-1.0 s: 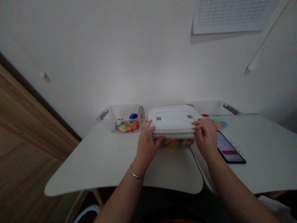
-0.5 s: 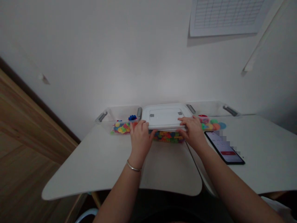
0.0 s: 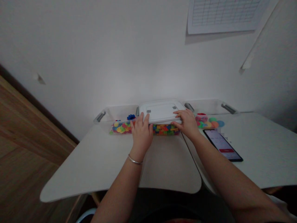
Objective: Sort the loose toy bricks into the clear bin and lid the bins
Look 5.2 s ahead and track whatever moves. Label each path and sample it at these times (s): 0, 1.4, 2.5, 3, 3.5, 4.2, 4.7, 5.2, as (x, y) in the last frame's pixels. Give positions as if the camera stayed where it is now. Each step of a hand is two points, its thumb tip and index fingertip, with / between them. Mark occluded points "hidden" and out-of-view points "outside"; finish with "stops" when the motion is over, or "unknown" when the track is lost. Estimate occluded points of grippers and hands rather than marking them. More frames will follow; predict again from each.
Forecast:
clear grey-latched bin of construction toys: (118, 120) (130, 149) (162, 145) stops
white lid with grey handle: (162, 111) (162, 110) (162, 110) (162, 110) (162, 110) (161, 109) (160, 109) (161, 103)
left hand: (151, 125)/(149, 115) (157, 158)/(162, 156) (137, 142)/(139, 136) (136, 143)/(139, 135) (137, 144)/(141, 136) (138, 145)/(142, 138) stops
right hand: (172, 122)/(175, 119) (172, 118)/(175, 115) (174, 151)/(173, 148) (168, 154)/(155, 143) (173, 116)/(170, 115) (182, 113)/(181, 115) (179, 115)/(180, 116) (180, 103)/(180, 104)

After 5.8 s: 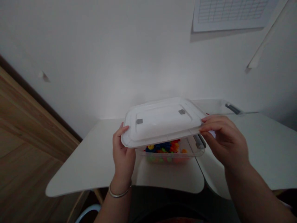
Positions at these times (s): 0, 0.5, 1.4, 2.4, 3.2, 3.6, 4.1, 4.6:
clear grey-latched bin of construction toys: (169, 151) (169, 151) (169, 151) (171, 163) (171, 163) (171, 165) (171, 166) (171, 167)
white lid with grey handle: (162, 121) (180, 132) (167, 136) (171, 139) (170, 140) (170, 143) stops
left hand: (132, 137)/(127, 128) (133, 136)/(122, 127) (145, 140)/(140, 129) (138, 136)/(142, 134) unknown

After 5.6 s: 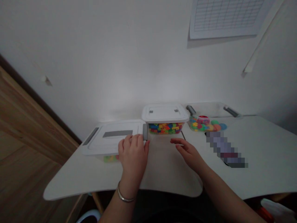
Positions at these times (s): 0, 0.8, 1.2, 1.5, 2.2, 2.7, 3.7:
clear grey-latched bin of construction toys: (116, 145) (120, 125) (122, 122) stops
white lid with grey handle: (117, 136) (120, 117) (123, 114) stops
clear grey-latched bin of round toys: (211, 117) (211, 117) (211, 117) (211, 117) (212, 116) (226, 118) (190, 143)
left hand: (147, 141)/(143, 138) (144, 129)/(138, 119) (145, 125)/(141, 114) (148, 130)/(143, 116) (150, 136)/(150, 122) (149, 137)/(149, 122) (145, 135)/(143, 123)
right hand: (176, 145)/(171, 141) (174, 146)/(169, 144) (174, 146)/(170, 144) (186, 134)/(183, 129) (198, 121)/(198, 119) (205, 125)/(206, 124) (169, 155)/(167, 159)

